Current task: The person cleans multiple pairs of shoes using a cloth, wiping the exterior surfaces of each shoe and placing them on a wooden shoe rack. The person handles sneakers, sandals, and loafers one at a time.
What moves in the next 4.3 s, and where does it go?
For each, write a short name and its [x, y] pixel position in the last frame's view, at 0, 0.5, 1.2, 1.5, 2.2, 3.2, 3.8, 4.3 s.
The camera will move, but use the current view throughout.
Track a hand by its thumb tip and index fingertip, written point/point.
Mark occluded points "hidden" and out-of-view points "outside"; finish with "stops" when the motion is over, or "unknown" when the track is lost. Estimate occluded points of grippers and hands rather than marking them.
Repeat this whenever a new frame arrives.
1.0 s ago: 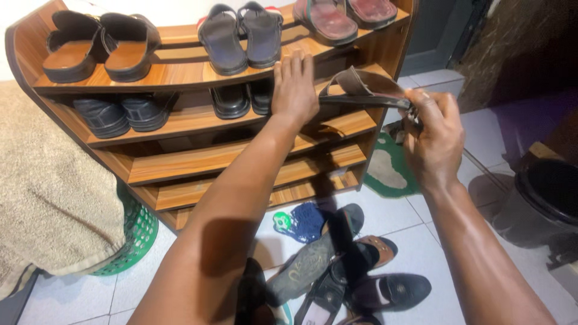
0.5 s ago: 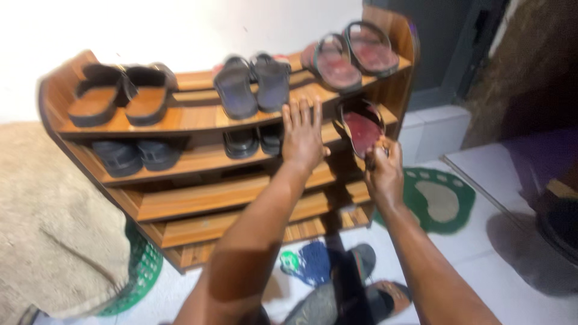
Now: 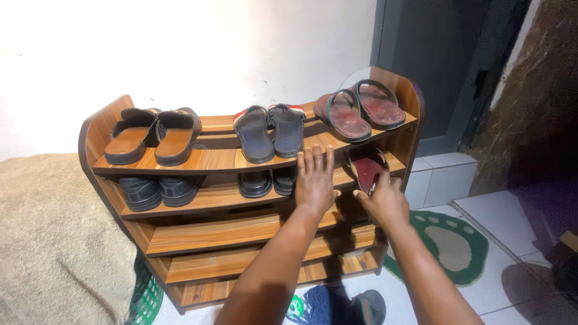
red sandal with brown cross straps: [367, 170] [367, 158] [370, 157] [374, 159] [374, 159] hidden hidden hidden
red sandal with brown cross straps: hidden hidden hidden hidden hidden outside [329, 320] [310, 299]
left hand: [337, 192]/[328, 144] [330, 187]/[326, 144] [326, 187]/[325, 146] [324, 185]/[325, 145] [353, 269]/[341, 228] outside/[310, 316] [297, 284]/[308, 277] [277, 275]/[317, 277]
right hand: [357, 190]/[378, 174] [356, 167]/[378, 151] [364, 165]/[379, 152] [368, 177]/[387, 155] outside/[372, 321] outside outside/[349, 318] outside

